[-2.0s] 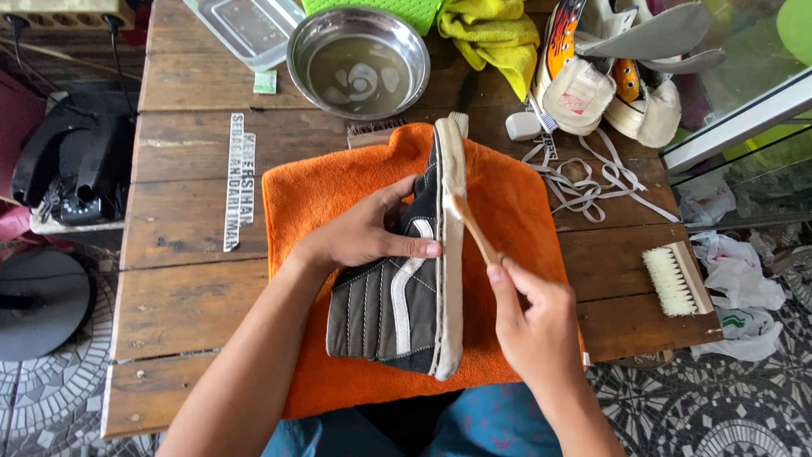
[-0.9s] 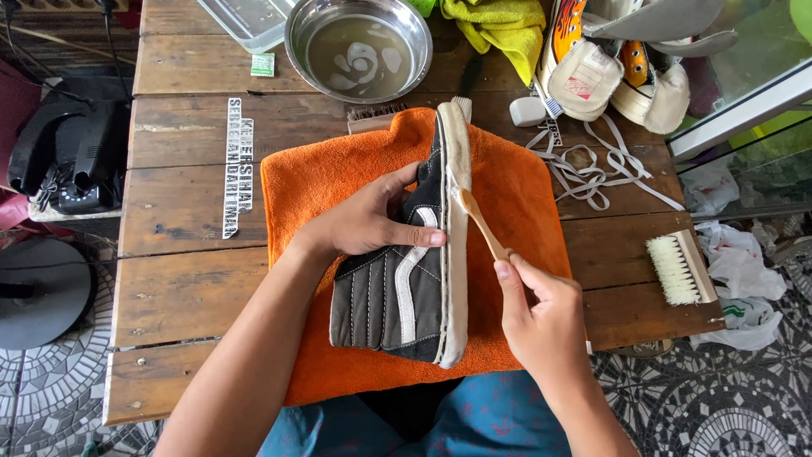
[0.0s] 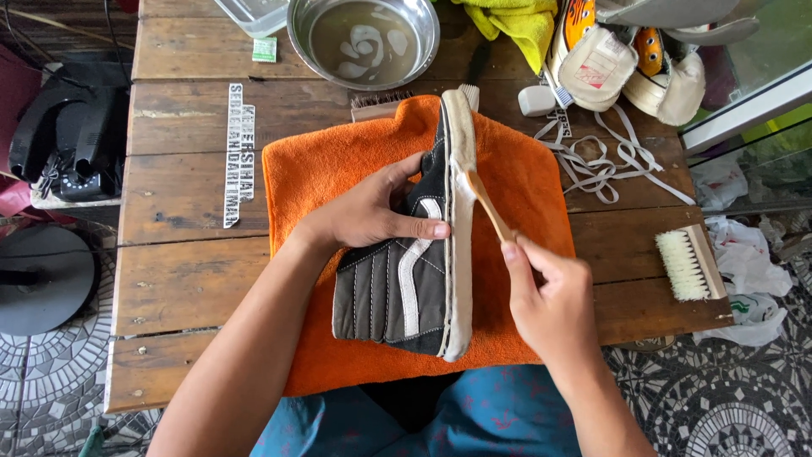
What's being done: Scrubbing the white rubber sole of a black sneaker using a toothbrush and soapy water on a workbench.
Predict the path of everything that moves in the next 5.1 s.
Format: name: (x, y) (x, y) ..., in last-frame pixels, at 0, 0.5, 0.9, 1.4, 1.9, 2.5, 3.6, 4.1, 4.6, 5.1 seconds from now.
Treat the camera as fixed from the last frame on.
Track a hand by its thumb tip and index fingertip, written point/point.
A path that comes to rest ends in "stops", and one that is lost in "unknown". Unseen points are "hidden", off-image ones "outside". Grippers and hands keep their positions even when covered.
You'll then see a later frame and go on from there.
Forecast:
wooden toothbrush: (497, 220) (489, 207) (489, 210) (493, 213) (498, 225) (509, 223) (515, 248) (515, 267) (523, 309) (514, 300)
right hand: (508, 245)/(500, 236) (500, 230)/(493, 218) (499, 232)/(491, 222) (504, 235)/(494, 225) (512, 249)/(501, 241) (517, 238)/(502, 233) (526, 240)/(514, 235) (531, 277)/(513, 264) (533, 307)/(516, 310) (518, 302)/(508, 289)

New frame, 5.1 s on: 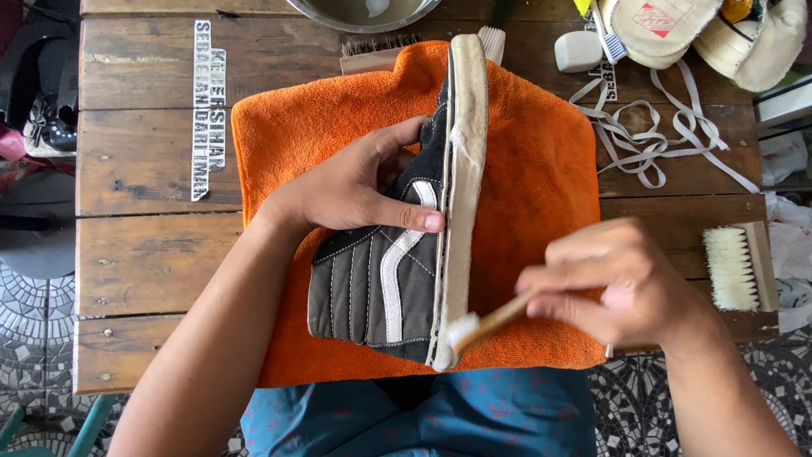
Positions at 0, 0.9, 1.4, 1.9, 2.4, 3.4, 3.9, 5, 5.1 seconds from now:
wooden toothbrush: (518, 306) (515, 311) (523, 250) (521, 236) (499, 311) (520, 230) (504, 298) (521, 232) (509, 280)
right hand: (522, 309)/(511, 292) (520, 311)/(515, 290) (530, 255)/(518, 239) (534, 242)/(522, 224) (498, 312)/(496, 298) (525, 249)/(515, 240) (507, 299)/(500, 288) (535, 232)/(525, 222) (509, 284)/(506, 283)

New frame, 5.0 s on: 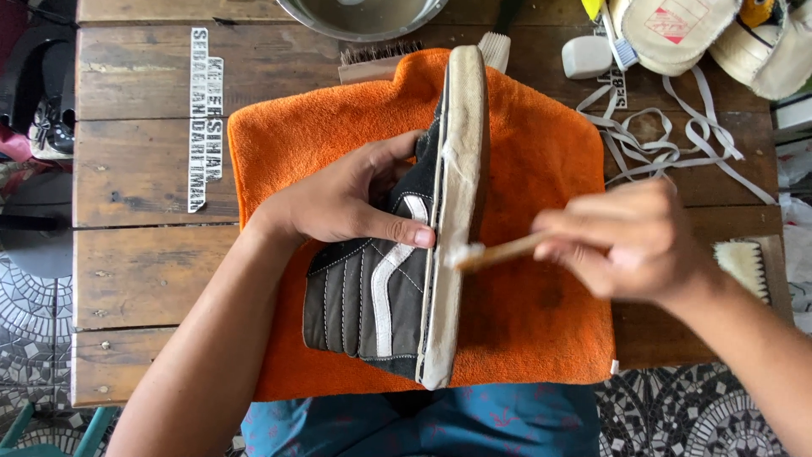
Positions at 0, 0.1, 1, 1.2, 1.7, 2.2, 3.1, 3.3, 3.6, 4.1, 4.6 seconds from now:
wooden toothbrush: (525, 245) (512, 296) (522, 271) (528, 230) (511, 305) (520, 244) (557, 189) (572, 206) (575, 231) (534, 217) (527, 201)
right hand: (540, 245)/(530, 234) (513, 300)/(509, 299) (529, 275)/(532, 285) (543, 237)/(535, 230) (515, 306)/(511, 298) (530, 246)/(529, 224) (568, 193)/(567, 171) (571, 214)/(556, 197) (577, 235)/(564, 225) (547, 211)/(549, 210) (524, 206)/(535, 202)

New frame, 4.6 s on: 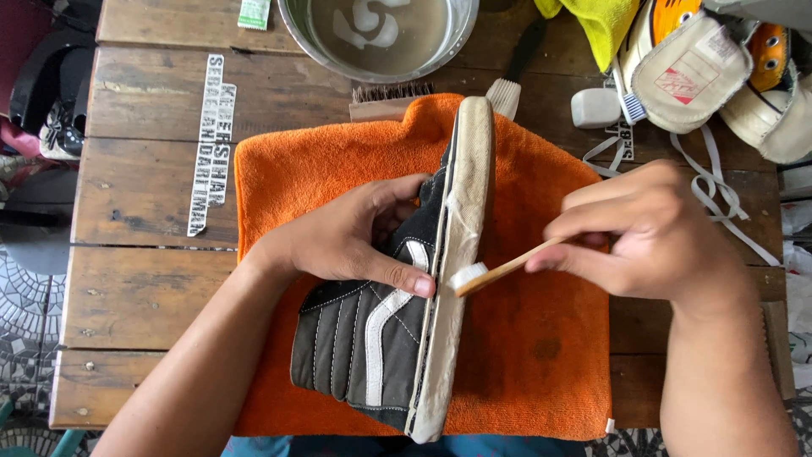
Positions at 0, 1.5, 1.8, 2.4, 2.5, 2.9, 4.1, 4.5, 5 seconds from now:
wooden toothbrush: (527, 259) (496, 327) (496, 342) (519, 266) (498, 318) (500, 305) (496, 319) (509, 287) (510, 300)
right hand: (523, 264)/(534, 260) (495, 340)/(519, 335) (497, 339)/(526, 334) (516, 279)/(521, 274) (505, 320)/(517, 315) (505, 317)/(510, 316) (498, 335)/(521, 326) (509, 299)/(512, 299) (508, 311)/(514, 313)

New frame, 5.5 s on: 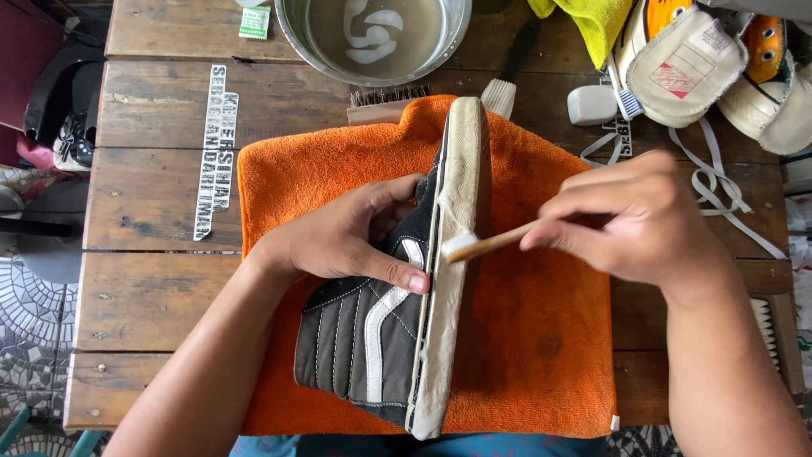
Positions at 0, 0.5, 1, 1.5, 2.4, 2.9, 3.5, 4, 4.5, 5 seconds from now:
wooden toothbrush: (523, 232) (509, 276) (558, 184) (567, 164) (497, 261) (495, 314) (499, 294) (485, 315) (498, 321) (517, 242)
left hand: (425, 287)/(460, 220) (423, 287)/(456, 222) (423, 288)/(460, 219) (428, 273)/(457, 220) (427, 256)/(453, 214) stops
right hand: (522, 242)/(526, 235) (511, 285)/(525, 282) (558, 182)/(578, 201) (555, 177)/(550, 162) (498, 272)/(494, 267) (495, 324)/(497, 324) (502, 307)/(502, 296) (488, 324)/(488, 323) (494, 331)/(502, 321) (512, 240)/(524, 231)

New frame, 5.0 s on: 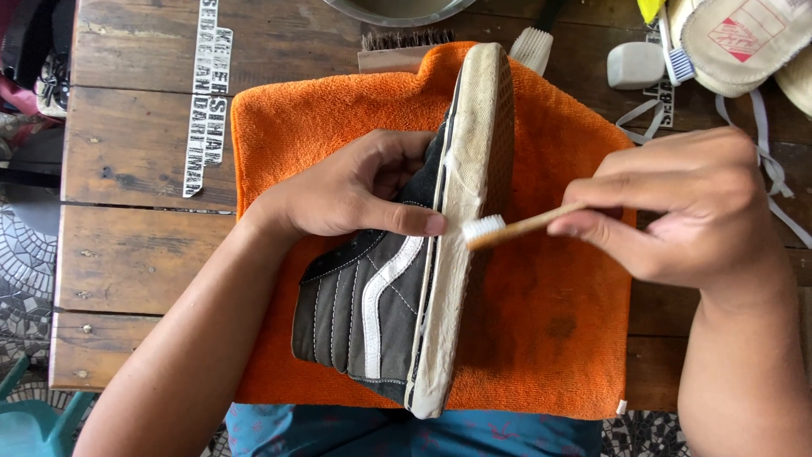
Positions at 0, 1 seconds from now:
wooden toothbrush: (546, 220) (522, 242)
right hand: (541, 218)/(555, 208) (518, 245)/(522, 245)

